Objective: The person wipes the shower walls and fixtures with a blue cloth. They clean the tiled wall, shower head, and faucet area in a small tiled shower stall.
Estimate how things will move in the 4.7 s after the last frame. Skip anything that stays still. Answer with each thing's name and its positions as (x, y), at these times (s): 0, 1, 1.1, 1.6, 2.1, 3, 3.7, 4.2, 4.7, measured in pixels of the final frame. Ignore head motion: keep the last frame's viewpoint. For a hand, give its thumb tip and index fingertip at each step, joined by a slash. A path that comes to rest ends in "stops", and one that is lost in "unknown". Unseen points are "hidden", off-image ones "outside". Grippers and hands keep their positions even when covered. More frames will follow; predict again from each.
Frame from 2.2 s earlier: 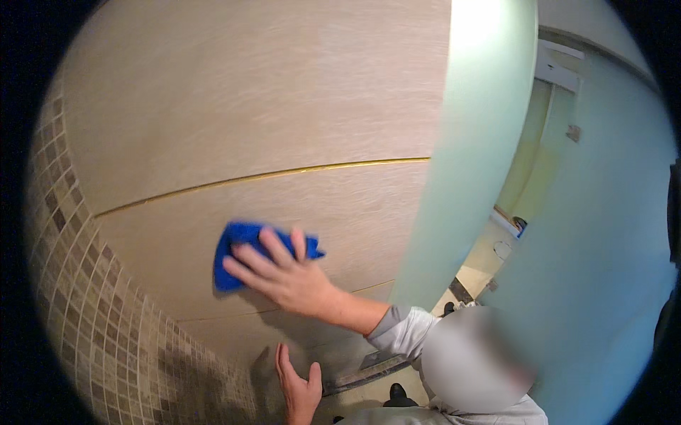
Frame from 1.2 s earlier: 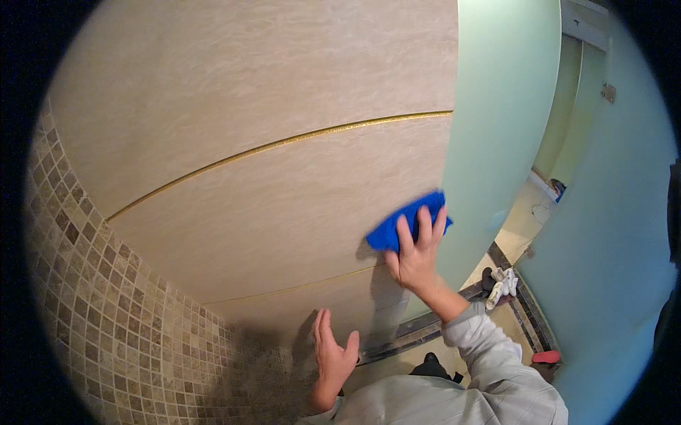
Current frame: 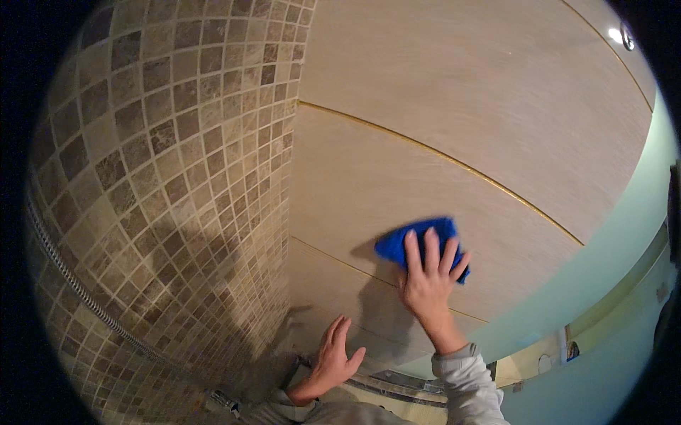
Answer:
blue cleaning cloth: (424, 245) (323, 262) (349, 283) (365, 280) (437, 266) (466, 333) (432, 357) (428, 359) (420, 369)
left hand: (364, 350)/(348, 321) (347, 360)/(337, 338) (344, 361)/(335, 340) (359, 365)/(353, 345) (366, 364)/(361, 346) (375, 364)/(375, 348) (386, 377)/(388, 358) (424, 375)/(417, 365) (417, 366)/(411, 358)
right hand: (407, 267)/(407, 236) (326, 287)/(311, 261) (350, 304)/(335, 281) (366, 297)/(352, 275) (422, 287)/(430, 263) (448, 332)/(480, 329) (430, 354)/(437, 349) (424, 371)/(424, 364) (431, 389)/(426, 382)

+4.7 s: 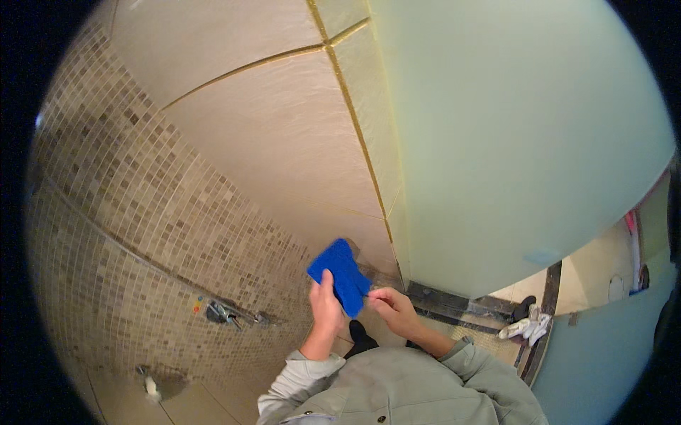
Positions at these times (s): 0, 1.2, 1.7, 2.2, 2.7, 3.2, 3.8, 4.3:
blue cleaning cloth: (340, 276) (367, 225) (341, 216) (252, 189) (263, 182) (290, 203) (274, 195) (243, 183)
left hand: (326, 271)/(333, 263) (392, 238)/(368, 216) (369, 226)/(341, 207) (276, 187)/(254, 182) (288, 189)/(263, 176) (309, 209)/(288, 195) (292, 200)/(273, 188) (263, 186)/(246, 177)
right hand: (373, 304)/(371, 295) (385, 190)/(405, 137) (354, 152)/(397, 101) (365, 188)/(414, 151) (369, 188)/(421, 158) (374, 188)/(424, 162) (371, 190)/(428, 163) (372, 190)/(422, 164)

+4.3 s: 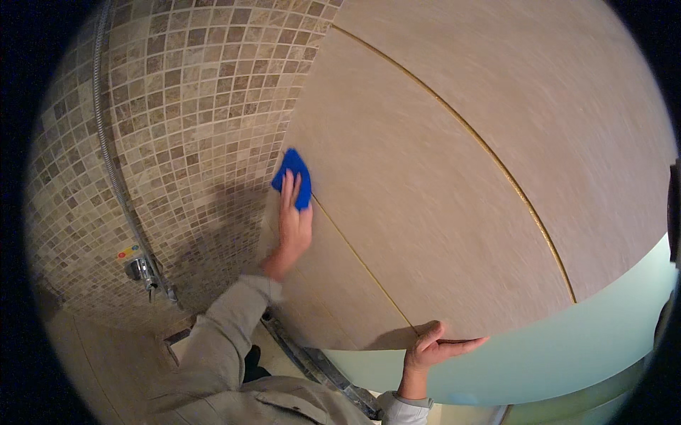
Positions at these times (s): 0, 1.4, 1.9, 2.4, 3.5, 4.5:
blue cleaning cloth: (293, 178) (342, 270) (337, 227) (409, 278) (388, 332) (391, 343)
left hand: (311, 205)/(301, 176) (353, 290)/(355, 266) (355, 255)/(355, 230) (412, 315)/(428, 292) (385, 347)/(405, 337) (380, 371)/(404, 349)
right hand: (442, 325)/(487, 335) (432, 326)/(479, 335) (431, 328)/(476, 336) (445, 343)/(469, 328) (406, 356)/(402, 347) (386, 352)/(386, 343)

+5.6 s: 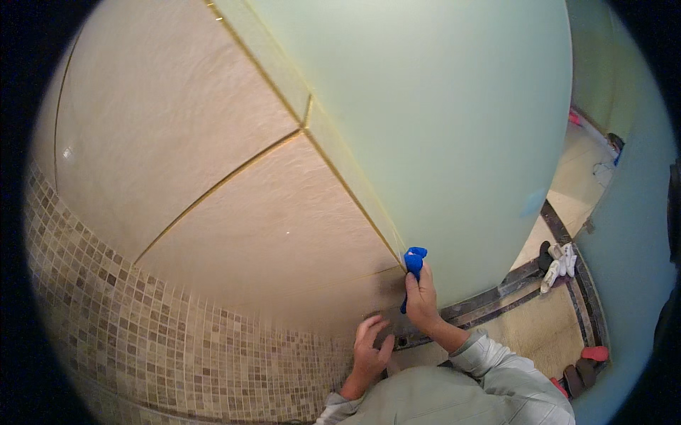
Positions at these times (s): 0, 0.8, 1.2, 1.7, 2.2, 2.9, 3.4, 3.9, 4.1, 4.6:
blue cleaning cloth: (413, 268) (412, 265) (396, 253) (425, 282) (403, 292) (366, 279) (363, 297) (337, 304) (306, 286) (304, 296)
left hand: (392, 337)/(387, 322) (402, 356)/(400, 344) (408, 359)/(405, 347) (400, 355)/(398, 345) (398, 351)/(394, 340) (385, 350)/(380, 340) (372, 349)/(366, 340) (358, 351)/(349, 340) (336, 349)/(312, 334) (309, 331)/(282, 317)
right hand: (407, 276)/(411, 255) (409, 265)/(410, 242) (392, 255)/(390, 222) (425, 276)/(426, 263) (406, 302)/(386, 292) (370, 305)/(351, 296) (369, 319)/(355, 314) (342, 323)/(329, 317) (310, 312)/(295, 304) (306, 317)/(292, 309)

